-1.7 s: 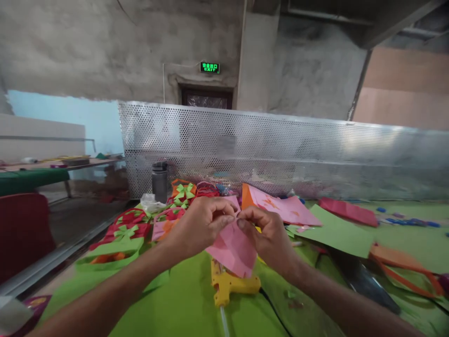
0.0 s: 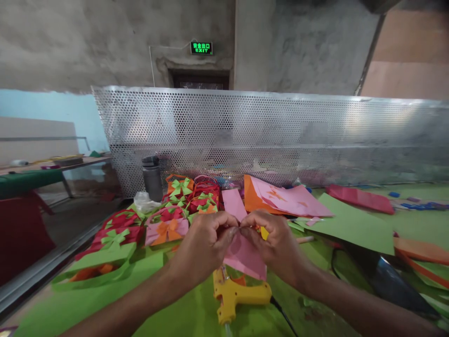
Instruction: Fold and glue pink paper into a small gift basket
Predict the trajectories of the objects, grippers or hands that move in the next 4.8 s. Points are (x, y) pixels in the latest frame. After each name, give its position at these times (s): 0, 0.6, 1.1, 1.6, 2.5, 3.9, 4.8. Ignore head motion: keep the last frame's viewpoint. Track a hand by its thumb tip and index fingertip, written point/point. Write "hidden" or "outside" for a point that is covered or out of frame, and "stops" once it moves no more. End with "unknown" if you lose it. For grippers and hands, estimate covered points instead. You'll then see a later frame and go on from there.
pink folded paper basket: (244, 255) (243, 252) (240, 247) (240, 248) (234, 260) (209, 216) (211, 218)
yellow hot glue gun: (233, 294) (233, 294) (233, 294) (233, 294) (233, 294) (226, 293) (250, 203)
left hand: (235, 228)/(239, 239) (228, 222)/(242, 215) (204, 194)/(218, 196) (221, 220)/(228, 225) (214, 237)/(204, 252) (188, 206)/(188, 209) (190, 207)/(192, 209)
right hand: (244, 229)/(242, 236) (246, 223)/(246, 231) (250, 206)/(252, 217) (248, 209)/(250, 219) (239, 221)/(245, 231) (246, 306)/(245, 293) (248, 231)/(250, 235)

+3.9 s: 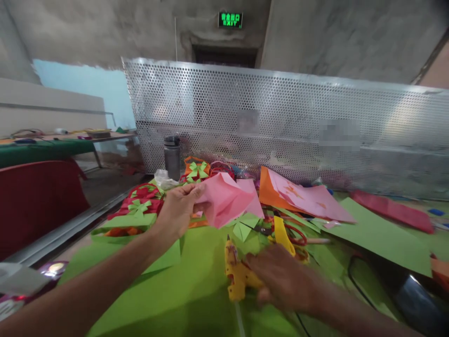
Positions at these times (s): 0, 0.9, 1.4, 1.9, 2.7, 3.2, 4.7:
pink folded paper basket: (228, 199) (231, 202) (232, 210) (234, 211) (234, 206) (227, 210) (223, 207)
yellow hot glue gun: (237, 271) (282, 191) (272, 208) (265, 216) (255, 229) stops
left hand: (210, 186)/(208, 190) (212, 188)/(213, 190) (212, 193)/(211, 197) (211, 194)/(213, 195) (216, 197)/(220, 190) (214, 197)/(219, 191) (212, 194)/(218, 192)
right hand: (254, 287)/(254, 275) (271, 220)/(271, 225) (267, 233)/(266, 227) unknown

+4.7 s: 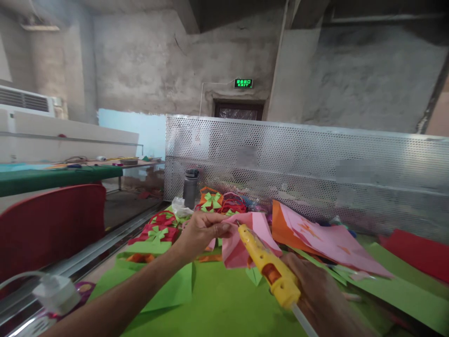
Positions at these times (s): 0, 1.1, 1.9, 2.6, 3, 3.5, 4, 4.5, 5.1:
pink folded paper basket: (241, 241) (237, 241) (237, 241) (236, 245) (251, 263) (263, 284) (264, 291) (267, 300) (268, 307)
yellow hot glue gun: (269, 266) (268, 269) (268, 269) (270, 267) (317, 246) (292, 241) (291, 231) (292, 234) (288, 236)
left hand: (231, 226)/(236, 225) (232, 228)/(236, 225) (231, 229)/(234, 225) (233, 232)/(234, 230) (244, 239)/(238, 242) (255, 255)/(247, 260) (257, 258)/(243, 264) (258, 267)/(251, 271) (261, 267)/(253, 266)
right hand: (282, 278)/(281, 280) (281, 276)/(283, 285) (281, 276)/(283, 286) (279, 279)/(282, 285) (291, 256)/(304, 223) (280, 262)/(284, 225) (277, 255)/(277, 255) (276, 259)/(278, 263) (273, 261)/(277, 264)

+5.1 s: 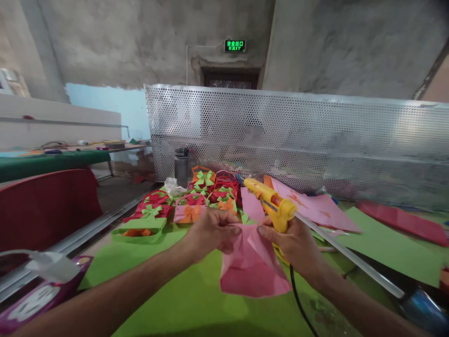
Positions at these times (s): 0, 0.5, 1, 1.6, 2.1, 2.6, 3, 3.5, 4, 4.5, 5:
pink folded paper basket: (253, 262) (255, 260) (230, 215) (228, 216) stops
yellow hot glue gun: (274, 203) (277, 203) (266, 214) (253, 227) (254, 226) (254, 226) (255, 227) stops
left hand: (247, 231)/(241, 231) (247, 230)/(244, 232) (225, 199)/(223, 202) stops

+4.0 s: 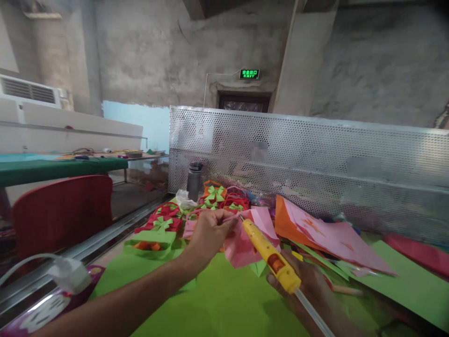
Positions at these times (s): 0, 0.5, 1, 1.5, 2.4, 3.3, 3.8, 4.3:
pink folded paper basket: (243, 240) (243, 240) (242, 239) (241, 240) (241, 240) (240, 240) (242, 241) (269, 287)
yellow hot glue gun: (271, 255) (271, 256) (271, 257) (271, 257) (271, 256) (270, 256) (271, 255) (329, 229)
left hand: (240, 218)/(240, 225) (240, 218)/(239, 226) (240, 219)/(239, 225) (240, 219)/(239, 226) (239, 219)/(239, 226) (240, 221)/(238, 228) (240, 222)/(237, 230) (257, 248)/(249, 251)

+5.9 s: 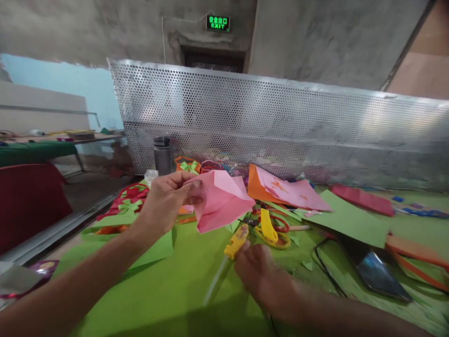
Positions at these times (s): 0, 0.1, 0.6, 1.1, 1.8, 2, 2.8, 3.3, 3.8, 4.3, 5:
pink folded paper basket: (220, 199) (225, 206) (238, 241) (252, 249) (245, 240) (245, 229) (250, 241) (247, 254) (250, 260) (239, 248) (235, 241)
yellow hot glue gun: hidden (239, 245) (268, 274) stops
left hand: (206, 184)/(202, 185) (208, 186)/(204, 190) (227, 211)/(220, 218) (235, 227)/(226, 235) (232, 218)/(225, 235) (229, 212)/(223, 229) (230, 219)/(226, 233) (234, 224)/(223, 240) (239, 229)/(231, 242) (234, 218)/(228, 234) (234, 221)/(239, 219)

